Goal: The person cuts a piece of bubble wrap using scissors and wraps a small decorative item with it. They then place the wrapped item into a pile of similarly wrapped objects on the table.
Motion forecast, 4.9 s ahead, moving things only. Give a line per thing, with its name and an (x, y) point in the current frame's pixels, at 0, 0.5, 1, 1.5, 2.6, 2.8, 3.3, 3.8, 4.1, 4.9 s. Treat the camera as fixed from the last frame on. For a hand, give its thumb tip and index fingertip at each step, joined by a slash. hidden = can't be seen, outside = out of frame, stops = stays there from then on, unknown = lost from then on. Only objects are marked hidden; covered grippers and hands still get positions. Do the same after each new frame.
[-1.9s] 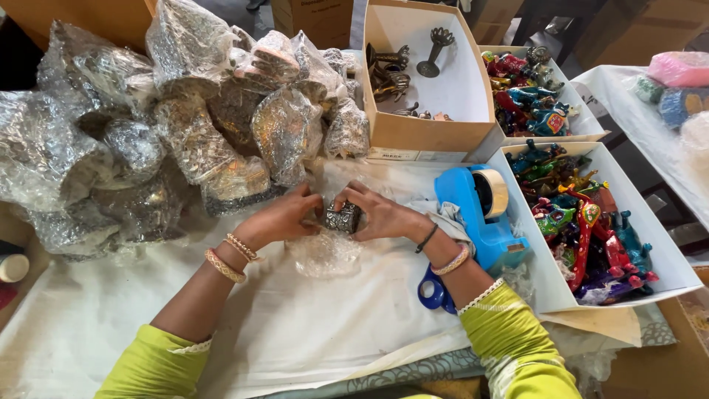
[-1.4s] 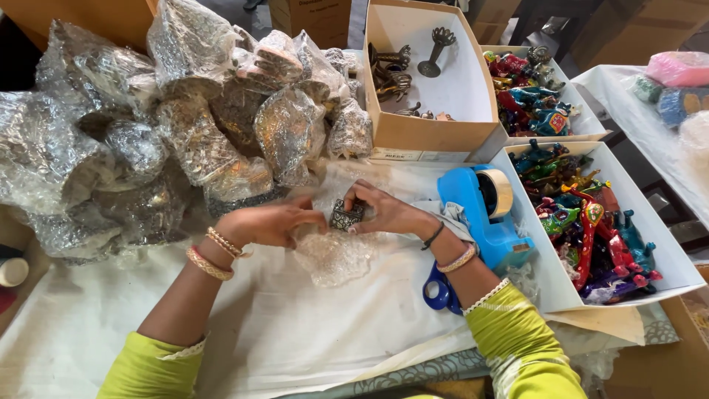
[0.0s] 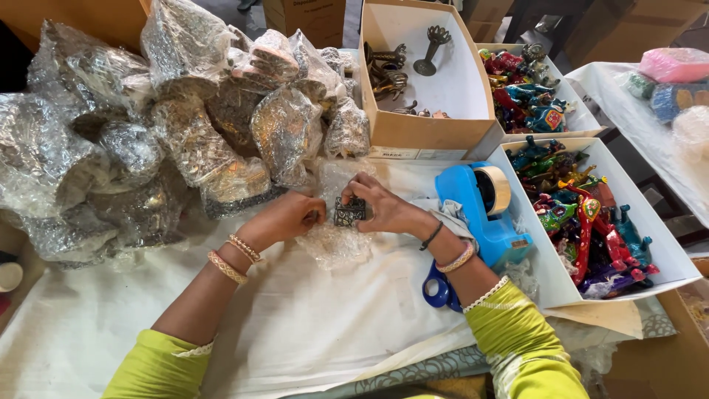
small piece of bubble wrap: (337, 234) (340, 231) (343, 231) (353, 230) (364, 231) (367, 237) (368, 226) (363, 213) (355, 209) (359, 213)
left hand: (313, 222)/(318, 218) (320, 223)/(311, 212) (324, 224)/(315, 219) (333, 209)/(327, 213) (342, 219)/(345, 211) (342, 218)/(347, 208) (346, 214)/(347, 203) (350, 209)/(349, 197) (350, 212)/(352, 184) (345, 219)/(350, 213)
right hand: (359, 226)/(347, 204) (362, 225)/(350, 203) (345, 212)/(356, 188) (336, 240)/(350, 198) (362, 199)/(361, 206) (349, 231)/(365, 210) (377, 221)/(375, 215) (376, 255)/(382, 234) (366, 210)/(369, 200) (355, 192)/(361, 184)

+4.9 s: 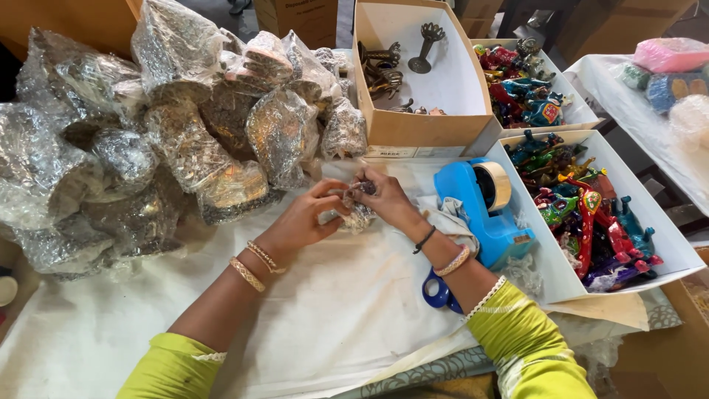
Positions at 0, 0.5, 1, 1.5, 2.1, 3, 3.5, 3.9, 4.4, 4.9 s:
small piece of bubble wrap: (356, 214) (358, 214) (355, 214) (352, 216) (358, 214) (352, 214) (340, 211) (344, 207) (350, 206) (345, 213)
left hand: (342, 220)/(347, 214) (345, 223)/(345, 208) (346, 227)/(353, 198) (347, 223)/(347, 187) (348, 225)/(357, 197) (351, 223)/(342, 190) (312, 237)/(320, 206) (327, 206)/(328, 198) (346, 218)/(343, 199) (339, 206)/(341, 193)
right hand: (351, 193)/(357, 184) (354, 190)/(357, 187) (361, 183)/(366, 180) (355, 205)/(344, 196) (384, 227)/(367, 200) (354, 201)/(353, 198) (347, 226)/(351, 206) (347, 224)/(347, 206) (354, 215)/(354, 200) (352, 213)/(349, 205)

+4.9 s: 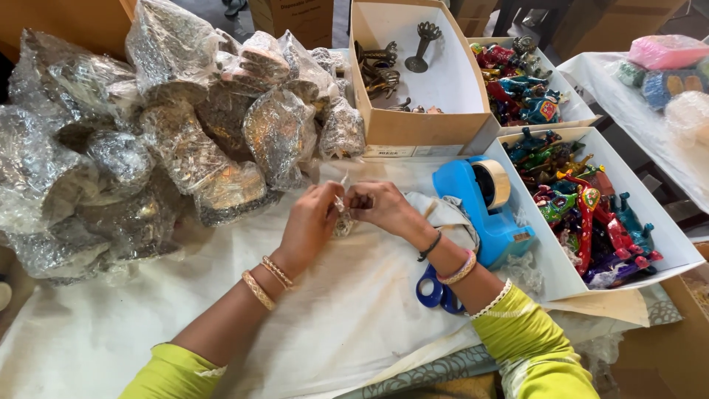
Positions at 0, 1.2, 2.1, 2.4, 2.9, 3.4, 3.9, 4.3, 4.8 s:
small piece of bubble wrap: (343, 214) (354, 215) (355, 209) (350, 213) (349, 217) (353, 218) (349, 221) (350, 223) (350, 227)
left hand: (338, 208)/(339, 194) (347, 220)/(355, 184) (344, 224)/(357, 192) (341, 229)/(353, 187) (341, 223)/(353, 193) (342, 223)/(358, 196) (344, 215)/(353, 192) (345, 221)/(345, 193) (348, 222)/(339, 199)
right hand: (350, 214)/(347, 206) (375, 213)/(369, 216) (362, 203)/(356, 194) (359, 210)/(351, 194) (359, 205)/(355, 196) (354, 198)/(359, 196) (356, 206)/(355, 193) (354, 219)/(352, 197) (352, 225)/(354, 203)

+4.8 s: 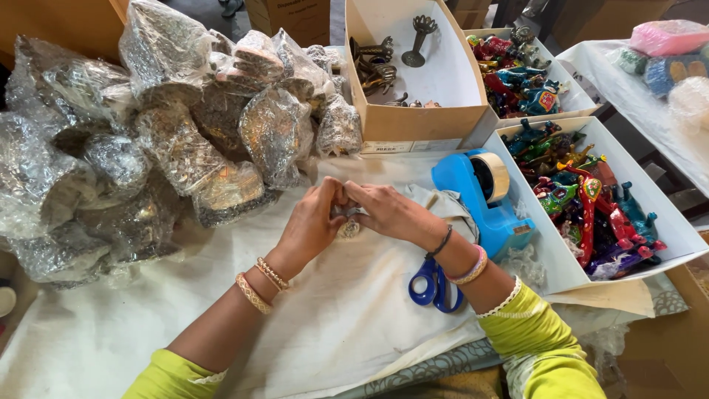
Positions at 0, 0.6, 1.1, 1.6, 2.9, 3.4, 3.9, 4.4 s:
left hand: (347, 219)/(337, 196) (339, 221)/(339, 195) (328, 245)/(342, 201) (343, 233)/(349, 208) (345, 231)/(355, 210) (345, 230)/(356, 206) (341, 232)/(351, 208) (342, 234)/(351, 215)
right hand: (351, 222)/(352, 199) (351, 235)/(348, 213) (352, 237)/(348, 216) (357, 212)/(354, 204) (357, 205)/(361, 186) (358, 203)/(360, 184) (429, 192)/(439, 179) (538, 218)/(540, 209)

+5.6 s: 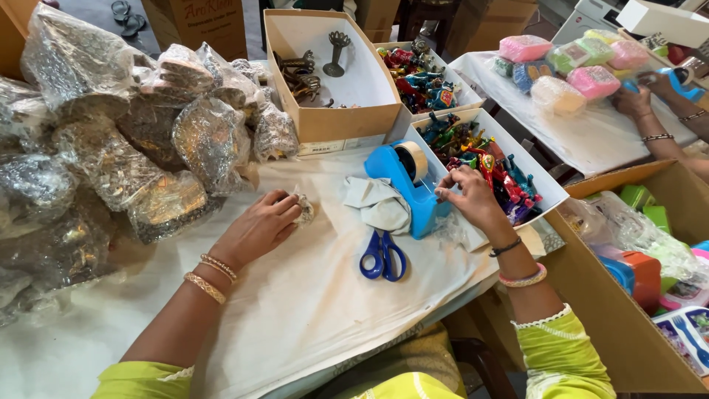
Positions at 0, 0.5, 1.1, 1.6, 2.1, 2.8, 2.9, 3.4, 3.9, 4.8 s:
strip of clear tape: (431, 188) (446, 201) (447, 206) (404, 229) (305, 197) (303, 199) hidden hidden hidden hidden
right hand: (436, 192)/(444, 190) (454, 199)/(463, 189) (449, 211)/(452, 214) (410, 220)/(414, 217) (302, 189)/(307, 185) (306, 197)/(300, 194) (306, 195)/(300, 194) (309, 199)/(301, 190) (305, 190)/(306, 185) (306, 194)/(302, 191)

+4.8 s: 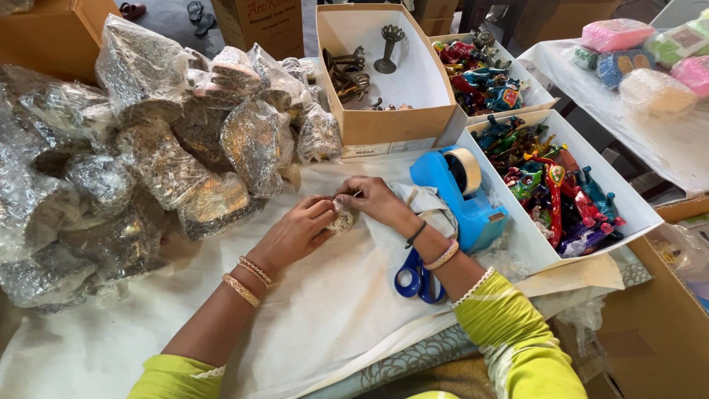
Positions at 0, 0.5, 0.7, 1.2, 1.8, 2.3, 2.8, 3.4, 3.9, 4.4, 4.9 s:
small ornate dark metal ornament: (341, 217) (340, 216) (340, 217) (341, 217) (342, 215) (341, 216) (339, 217) (336, 212) (328, 205) (331, 212) (335, 217)
small piece of bubble wrap: (341, 217) (340, 216) (340, 217) (341, 217) (342, 215) (341, 216) (339, 217) (336, 212) (328, 205) (331, 212) (335, 217)
left hand: (332, 233)/(336, 216) (331, 234)/(334, 217) (331, 235)/(335, 217) (332, 235)/(335, 217) (331, 234)/(335, 217) (332, 234)/(335, 217) (332, 232)/(332, 208) (332, 223)/(327, 203) (329, 223)/(324, 191) (333, 229)/(330, 194) (333, 232)/(335, 203)
right hand: (342, 200)/(338, 197) (338, 198)/(339, 195) (336, 199)/(338, 197) (341, 194)/(341, 189) (342, 197)/(339, 190) (355, 198)/(342, 197) (345, 197)/(342, 186) (344, 234)/(332, 201) (335, 206)/(338, 199) (339, 196)/(337, 200) (342, 201)/(333, 198)

